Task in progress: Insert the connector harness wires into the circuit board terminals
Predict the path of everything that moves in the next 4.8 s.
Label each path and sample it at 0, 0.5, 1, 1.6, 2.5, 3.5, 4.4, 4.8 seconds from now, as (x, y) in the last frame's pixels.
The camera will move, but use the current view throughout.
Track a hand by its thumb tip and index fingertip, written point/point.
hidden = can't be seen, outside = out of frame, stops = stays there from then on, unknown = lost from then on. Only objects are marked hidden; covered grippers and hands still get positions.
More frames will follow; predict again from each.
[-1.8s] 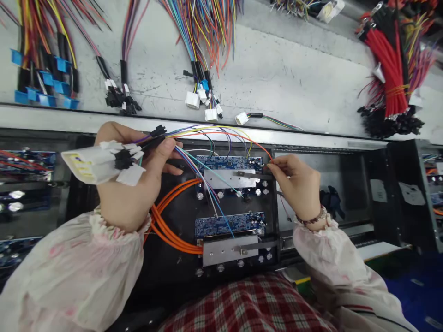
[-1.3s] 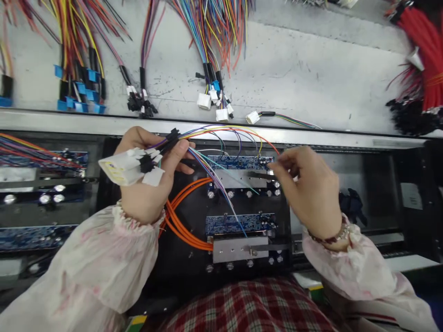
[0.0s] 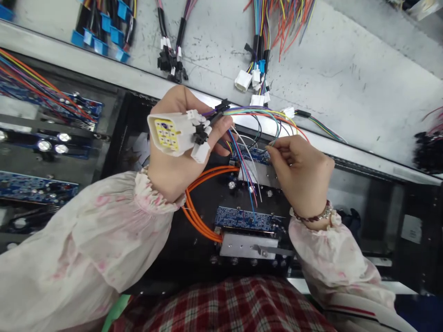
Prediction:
right hand: (272, 149)/(269, 149) (276, 163)/(273, 168) (281, 154)/(278, 154) (267, 162)/(267, 162) (270, 181)/(273, 182) (293, 162)/(290, 162) (251, 148)/(247, 149) (248, 148)/(244, 150)

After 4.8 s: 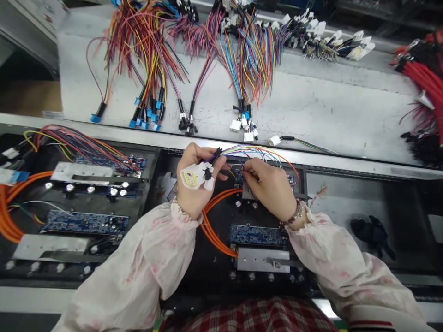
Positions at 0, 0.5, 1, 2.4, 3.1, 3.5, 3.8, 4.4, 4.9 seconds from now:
wire harness with white connectors: (207, 172) (206, 172) (208, 168) (206, 174) (191, 193) stops
wire harness with black connectors: (181, 106) (181, 106) (181, 106) (181, 106) (185, 107) (200, 89) (218, 159) (212, 159) (209, 161)
left hand: (230, 159)/(211, 160) (230, 158)/(210, 160) (230, 160)/(216, 157) (211, 204)/(222, 190) (178, 93)/(177, 93) (179, 126)/(174, 101) (226, 174)/(218, 162) (220, 169)/(210, 159) (222, 167)/(212, 160)
right hand: (246, 172)/(244, 174) (247, 174)/(246, 174) (287, 176)/(282, 177) (222, 161)/(225, 161) (270, 153)/(273, 118) (296, 174)/(291, 158) (233, 186)/(231, 191) (230, 180)/(230, 187) (233, 179)/(233, 182)

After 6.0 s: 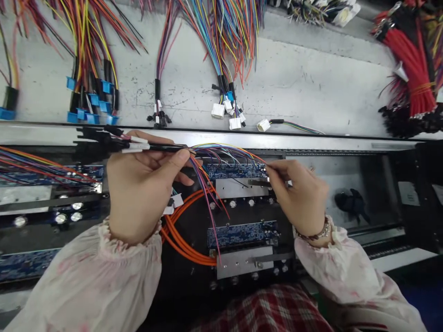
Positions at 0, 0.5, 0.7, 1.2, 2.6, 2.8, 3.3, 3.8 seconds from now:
left hand: (192, 150)/(188, 154) (192, 151)/(186, 153) (195, 153)/(182, 149) (195, 153)/(186, 150) (190, 154)/(177, 149) (188, 154)/(176, 148) (188, 151)/(177, 157) (190, 152)/(177, 151)
right hand: (269, 171)/(267, 169) (266, 173)/(264, 172) (266, 174)/(262, 173) (261, 172)/(259, 171) (242, 184)/(243, 183) (236, 171)/(231, 171) (232, 169)/(230, 170) (229, 184)/(232, 185)

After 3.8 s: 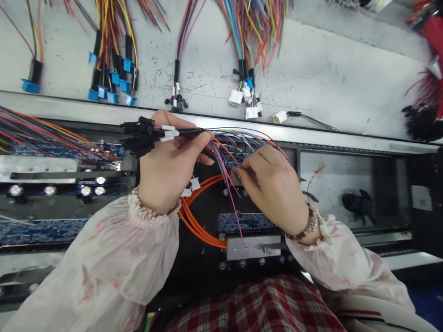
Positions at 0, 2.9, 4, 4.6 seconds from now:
right hand: (247, 171)/(249, 173) (261, 162)/(262, 158) (259, 168)/(257, 167) (250, 160)/(246, 160)

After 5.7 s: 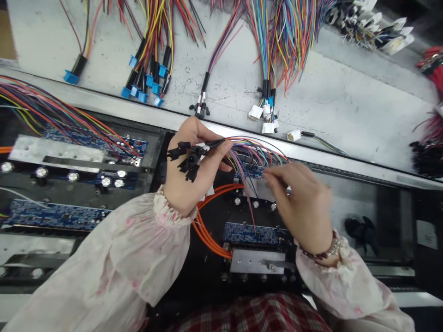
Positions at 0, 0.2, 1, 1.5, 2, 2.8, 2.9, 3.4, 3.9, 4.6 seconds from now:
right hand: (269, 175)/(263, 176) (264, 168)/(258, 167) (266, 185)/(266, 189) (279, 176)/(276, 175) (275, 175)/(272, 177) (299, 176)/(297, 173) (298, 177)/(296, 174) (293, 177)/(294, 177) (265, 171)/(259, 171) (266, 185)/(264, 184)

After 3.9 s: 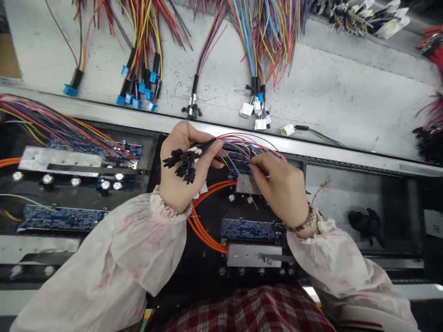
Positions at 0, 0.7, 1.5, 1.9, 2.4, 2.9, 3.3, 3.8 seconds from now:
wire harness with black connectors: (208, 145) (208, 144) (209, 145) (205, 146) (205, 155) (195, 157) (195, 157) hidden
wire harness with blue connector: hidden hidden hidden hidden hidden (142, 69) (154, 73) hidden
left hand: (227, 142)/(210, 144) (226, 142)/(207, 144) (227, 142)/(209, 145) (227, 143)/(209, 144) (216, 205)/(214, 178) (121, 71)/(136, 79) (161, 82)/(162, 83) unknown
right hand: (256, 166)/(251, 166) (256, 180)/(256, 180) (262, 166)/(258, 166) (263, 164)/(262, 154) (221, 148)/(218, 144) (256, 123)/(259, 105) (266, 114)/(268, 87) (313, 194)/(293, 167)

